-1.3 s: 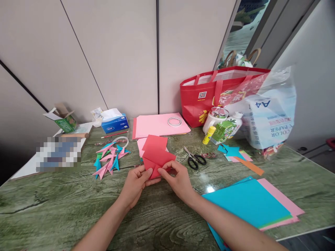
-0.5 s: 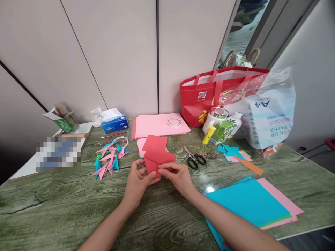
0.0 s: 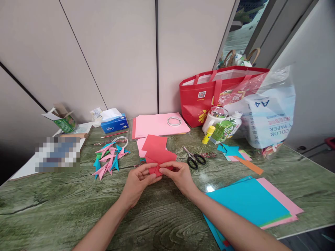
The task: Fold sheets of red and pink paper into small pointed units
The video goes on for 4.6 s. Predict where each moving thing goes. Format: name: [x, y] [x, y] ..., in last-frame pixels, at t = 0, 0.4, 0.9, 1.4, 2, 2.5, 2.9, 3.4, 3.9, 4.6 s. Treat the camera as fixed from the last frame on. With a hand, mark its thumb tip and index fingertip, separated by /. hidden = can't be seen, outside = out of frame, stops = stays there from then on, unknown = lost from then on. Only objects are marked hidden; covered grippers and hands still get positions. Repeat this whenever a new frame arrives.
left hand: [157, 175]/[158, 166] [157, 175]/[159, 166] [157, 175]/[158, 169] [152, 173]/[153, 167] [151, 169]/[151, 155] [149, 168]/[149, 155] [154, 172]/[153, 157] [157, 175]/[155, 157] [154, 171]/[154, 158] [157, 176]/[153, 157]
right hand: [160, 170]/[160, 167] [161, 170]/[160, 167] [159, 172]/[159, 166] [167, 168]/[167, 159] [162, 168]/[162, 164] [158, 180]/[154, 175] [157, 173]/[162, 171] [159, 171]/[166, 168] [159, 170]/[166, 169] [161, 170]/[172, 164]

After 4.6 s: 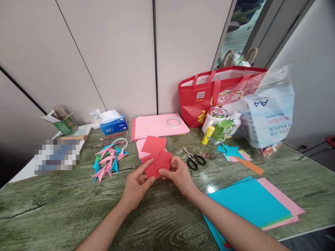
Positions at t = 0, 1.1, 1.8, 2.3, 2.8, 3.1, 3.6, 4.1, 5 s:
folded red paper square: [157, 165] [158, 175] [153, 172] [153, 173] [154, 166] stops
left hand: [157, 177]/[153, 158] [152, 175]/[151, 158] [147, 167]/[148, 160] [150, 172]/[151, 161] [152, 172]/[154, 162] [156, 176]/[155, 163] [156, 176]/[155, 163] [156, 177]/[156, 166] [154, 174]/[152, 162]
right hand: [160, 171]/[172, 165] [164, 165]/[166, 159] [161, 176]/[154, 173] [157, 189]/[156, 179] [159, 172]/[162, 175] [160, 171]/[165, 173] [159, 173]/[167, 170] [160, 173]/[157, 170] [163, 173]/[168, 168]

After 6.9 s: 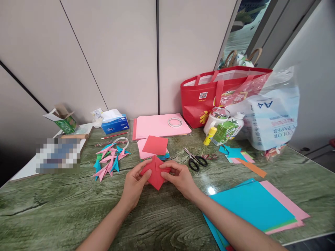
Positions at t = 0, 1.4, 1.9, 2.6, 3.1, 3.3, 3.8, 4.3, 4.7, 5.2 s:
folded red paper square: [156, 173] [159, 183] [154, 169] [154, 168] [154, 169] [154, 169] [156, 167] [156, 169] [162, 164] [160, 166]
left hand: [153, 171]/[151, 159] [158, 176]/[161, 178] [152, 170]/[154, 162] [151, 171]/[153, 161] [154, 175]/[156, 162] [157, 178]/[160, 162] [153, 173]/[155, 161] [155, 175]/[158, 163] [155, 175]/[155, 166] [154, 173]/[151, 171]
right hand: [161, 174]/[160, 169] [164, 171]/[159, 169] [159, 183]/[152, 182] [160, 180]/[153, 177] [159, 179]/[152, 179] [161, 176]/[155, 179] [161, 170]/[163, 171] [160, 176]/[158, 174] [164, 168]/[161, 165] [162, 172]/[159, 169]

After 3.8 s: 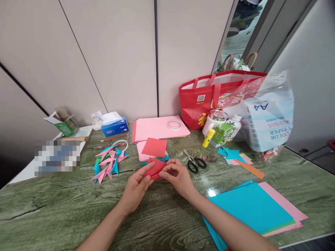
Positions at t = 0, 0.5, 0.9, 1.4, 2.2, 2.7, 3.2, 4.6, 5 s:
left hand: [152, 176]/[155, 163] [154, 177]/[157, 165] [154, 177]/[154, 168] [153, 175]/[151, 174] [151, 175]/[150, 174] [153, 176]/[150, 170] [154, 176]/[150, 176] [154, 177]/[155, 173] [155, 178]/[155, 171]
right hand: [160, 173]/[162, 174] [159, 178]/[157, 176] [164, 170]/[160, 167] [161, 174]/[158, 171] [162, 172]/[160, 169] [162, 173]/[159, 170] [161, 175]/[158, 173] [158, 176]/[160, 169] [157, 175]/[159, 167]

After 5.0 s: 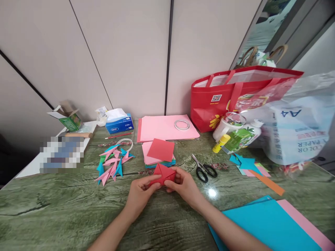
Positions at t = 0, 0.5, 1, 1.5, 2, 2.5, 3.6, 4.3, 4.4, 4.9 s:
folded red paper square: [163, 175] [164, 179] [163, 177] [164, 180] [165, 181] [166, 184] [159, 193] [157, 197] stops
left hand: [162, 185]/[162, 177] [164, 193]/[156, 163] [163, 189]/[164, 170] [162, 190]/[166, 176] [162, 189]/[151, 162] [164, 187]/[167, 184] [163, 184]/[161, 191] [158, 180]/[154, 194] stops
right hand: [165, 183]/[166, 172] [166, 187]/[168, 172] [169, 184]/[168, 178] [168, 187]/[165, 179] [168, 189]/[172, 187] [166, 185]/[164, 181] [167, 191]/[159, 178] [161, 196]/[156, 177] [161, 196]/[156, 177] [165, 197]/[158, 176]

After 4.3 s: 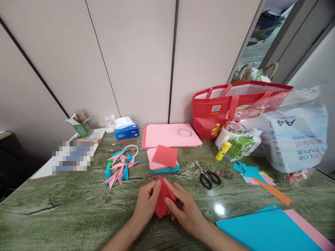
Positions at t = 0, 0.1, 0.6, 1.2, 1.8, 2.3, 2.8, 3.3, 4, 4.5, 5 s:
folded red paper square: [163, 199] [163, 199] [164, 200] [164, 203] [165, 204] [165, 206] [168, 200] [165, 200] [166, 196] [167, 200] [171, 203]
left hand: [164, 182]/[160, 196] [165, 183]/[159, 197] [165, 183]/[161, 199] [165, 183]/[166, 193] [165, 185]/[167, 196] [163, 184]/[158, 199] [170, 188]/[177, 189] [168, 188]/[168, 196] [172, 201]/[173, 197] [178, 198]/[177, 203] [177, 196]/[178, 202]
right hand: [167, 198]/[161, 180] [167, 198]/[161, 180] [170, 200]/[163, 179] [170, 202]/[161, 180] [171, 202]/[160, 182] [173, 201]/[161, 181] [173, 195]/[164, 177] [171, 187]/[165, 191] [172, 185]/[168, 185] [172, 183]/[168, 184] [172, 182]/[172, 180]

